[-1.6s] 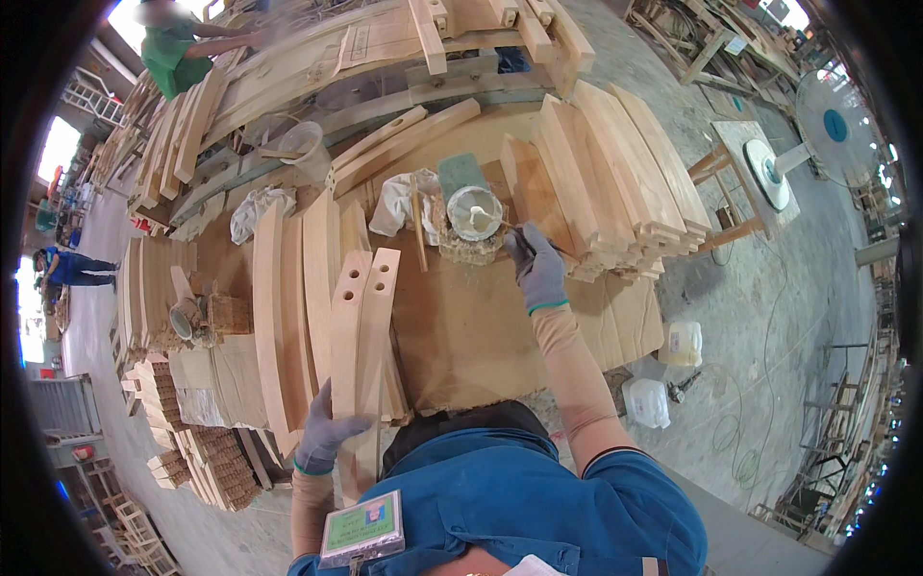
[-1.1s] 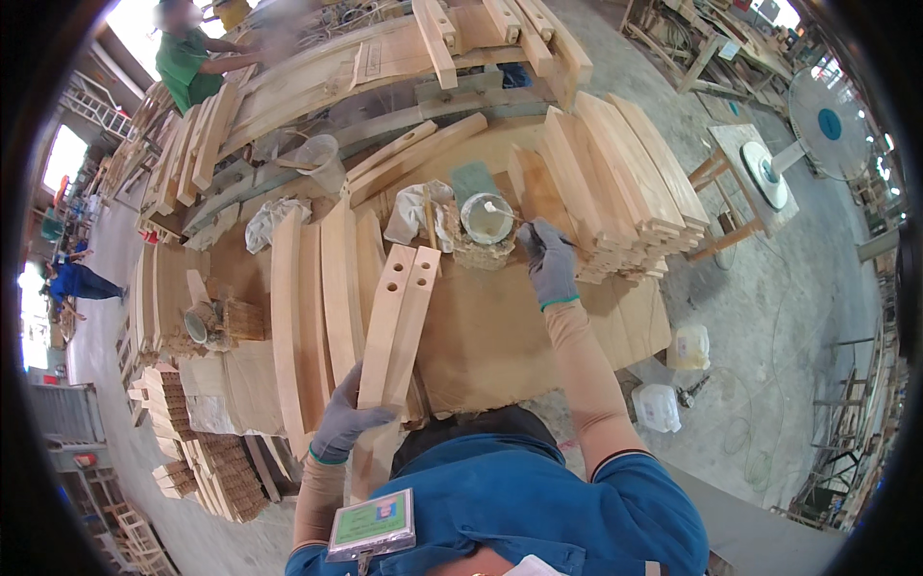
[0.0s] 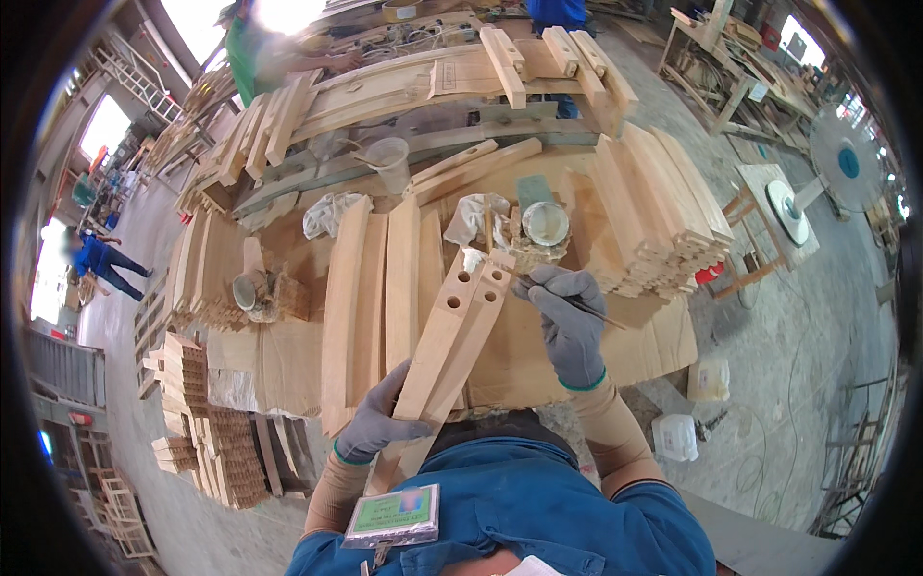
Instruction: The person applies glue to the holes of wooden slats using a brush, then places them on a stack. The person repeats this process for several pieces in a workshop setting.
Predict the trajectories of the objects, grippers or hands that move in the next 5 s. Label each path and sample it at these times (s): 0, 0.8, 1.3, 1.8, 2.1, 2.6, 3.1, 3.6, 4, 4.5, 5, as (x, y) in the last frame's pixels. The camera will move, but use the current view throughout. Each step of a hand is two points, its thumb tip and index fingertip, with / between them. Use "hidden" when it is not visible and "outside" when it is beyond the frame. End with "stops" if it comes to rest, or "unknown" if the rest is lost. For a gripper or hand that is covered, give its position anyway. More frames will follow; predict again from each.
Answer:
thin glue brush: (545, 291) (543, 254) (503, 212) (499, 199) (535, 205) (526, 292) (530, 291) (540, 255) (587, 222) (578, 235) (571, 244)
pair of long curved wooden slats: (436, 372) (424, 370) (432, 370) (437, 368) (436, 370) (424, 369) (421, 369) (426, 360) (416, 347) (414, 333) (415, 331)
left hand: (430, 434)/(424, 360) (423, 426)/(415, 356) (430, 424)/(421, 355) (433, 435)/(426, 365) (433, 433)/(425, 363) (421, 437)/(415, 363) (419, 440)/(414, 364) (424, 431)/(415, 361) (419, 411)/(404, 359) (418, 397)/(402, 351) (417, 394)/(402, 349)
right hand: (542, 295)/(553, 290) (529, 247)/(537, 253) (461, 239)/(488, 246) (462, 229)/(490, 230) (500, 212)/(527, 225) (533, 289)/(535, 289) (518, 299)/(519, 292) (539, 258)/(544, 255) (576, 221)/(577, 222) (561, 233)/(565, 234) (585, 240)/(582, 239)

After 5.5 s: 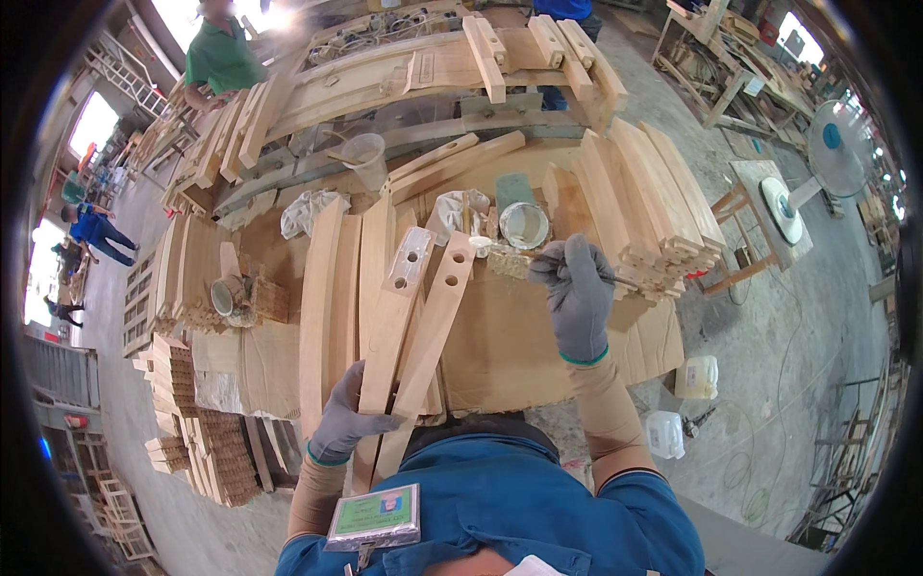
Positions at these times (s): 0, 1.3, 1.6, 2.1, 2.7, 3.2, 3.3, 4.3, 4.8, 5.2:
thin glue brush: (555, 265) (529, 296) (530, 217) (546, 191) (536, 221) (550, 312) (553, 317) (551, 328) (546, 307) (541, 298)
pair of long curved wooden slats: (402, 353) (392, 373) (398, 366) (396, 373) (403, 376) (393, 374) (394, 375) (391, 374) (391, 368) (326, 304)
left hand: (400, 423)/(385, 361) (388, 437)/(376, 376) (391, 438)/(380, 375) (393, 440)/(380, 379) (396, 445)/(384, 381) (389, 442)/(381, 376) (387, 444)/(380, 375) (388, 444)/(379, 376) (387, 436)/(377, 369) (356, 353)/(328, 290)
right hand: (580, 241)/(564, 255) (539, 292)/(549, 295) (496, 223)/(514, 237) (497, 207)/(522, 215) (514, 217)/(537, 222) (541, 299)/(549, 304) (528, 312)/(543, 316) (507, 324)/(540, 328) (524, 298)/(539, 306) (533, 305)/(527, 273)

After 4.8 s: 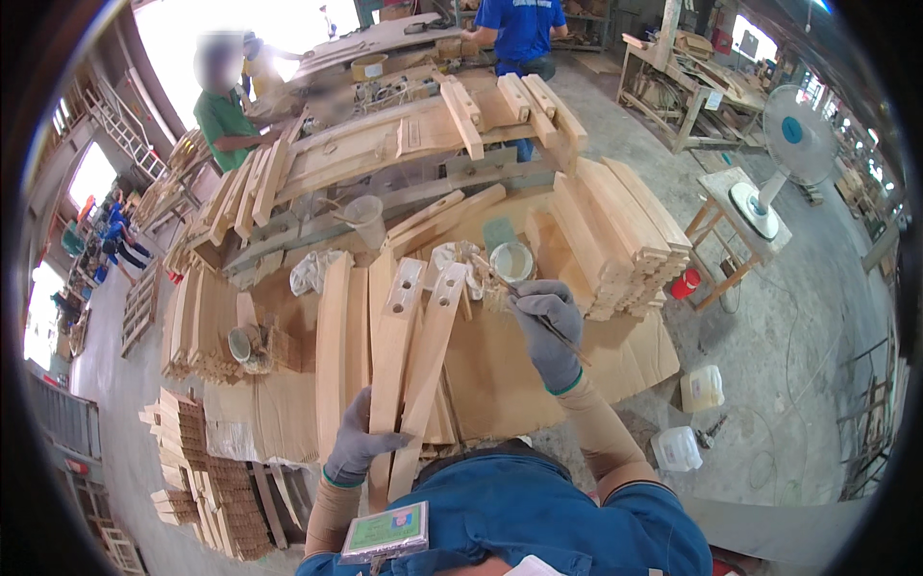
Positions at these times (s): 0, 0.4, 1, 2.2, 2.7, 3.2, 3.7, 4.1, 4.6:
thin glue brush: (531, 310) (527, 306) (509, 122) (433, 152) (464, 148) (502, 166) (539, 185) (579, 220) (653, 284)
pair of long curved wooden slats: (407, 377) (351, 320) (336, 288) (353, 202) (441, 130) (457, 123) stops
left hand: (405, 442)/(393, 387) (376, 361)/(349, 314) (353, 303)/(327, 289) (358, 202)/(350, 193) (442, 158)/(437, 146) (463, 149)/(467, 147) (460, 136)/(465, 140) (431, 173)/(445, 186) (580, 222)/(583, 227)
right hand: (512, 306)/(524, 308) (521, 312)/(513, 288) (487, 127)/(505, 93) (429, 164)/(422, 149) (435, 157)/(444, 134) (458, 158)/(478, 134) (512, 189)/(532, 162) (558, 219)/(574, 187) (655, 277)/(661, 273)

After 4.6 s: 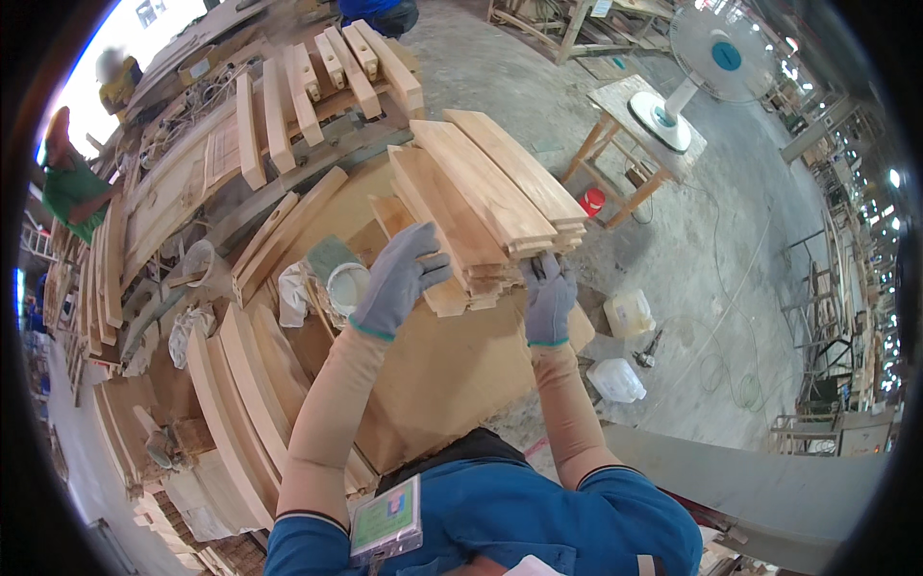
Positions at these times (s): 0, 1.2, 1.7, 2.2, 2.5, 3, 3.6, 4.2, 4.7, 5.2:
thin glue brush: (539, 269) hidden (406, 275) (397, 276) (392, 286) (400, 282) (405, 370) (399, 380) (407, 394) (321, 366)
pair of short wooden slats with holes at both ends: (486, 184) (389, 377) (308, 438) (288, 462) (283, 464) (318, 442) (360, 444) (365, 454) (362, 443) (361, 444)
left hand: (415, 233)/(427, 228) (417, 439)/(383, 376) (338, 486)/(311, 447) (316, 509)/(293, 471) (312, 512)/(289, 472) (339, 502)/(309, 446) (378, 522)/(339, 443) (387, 527)/(344, 448) (385, 518)/(341, 443) (390, 509)/(337, 442)
right hand: (541, 262)/(549, 252) (382, 372)/(377, 335) (390, 279)/(391, 279) (382, 282)/(384, 281) (403, 278)/(400, 278) (408, 267)/(402, 275) (398, 350)/(392, 365) (393, 389)/(406, 384) (396, 396)/(410, 392) (307, 408)/(323, 399)

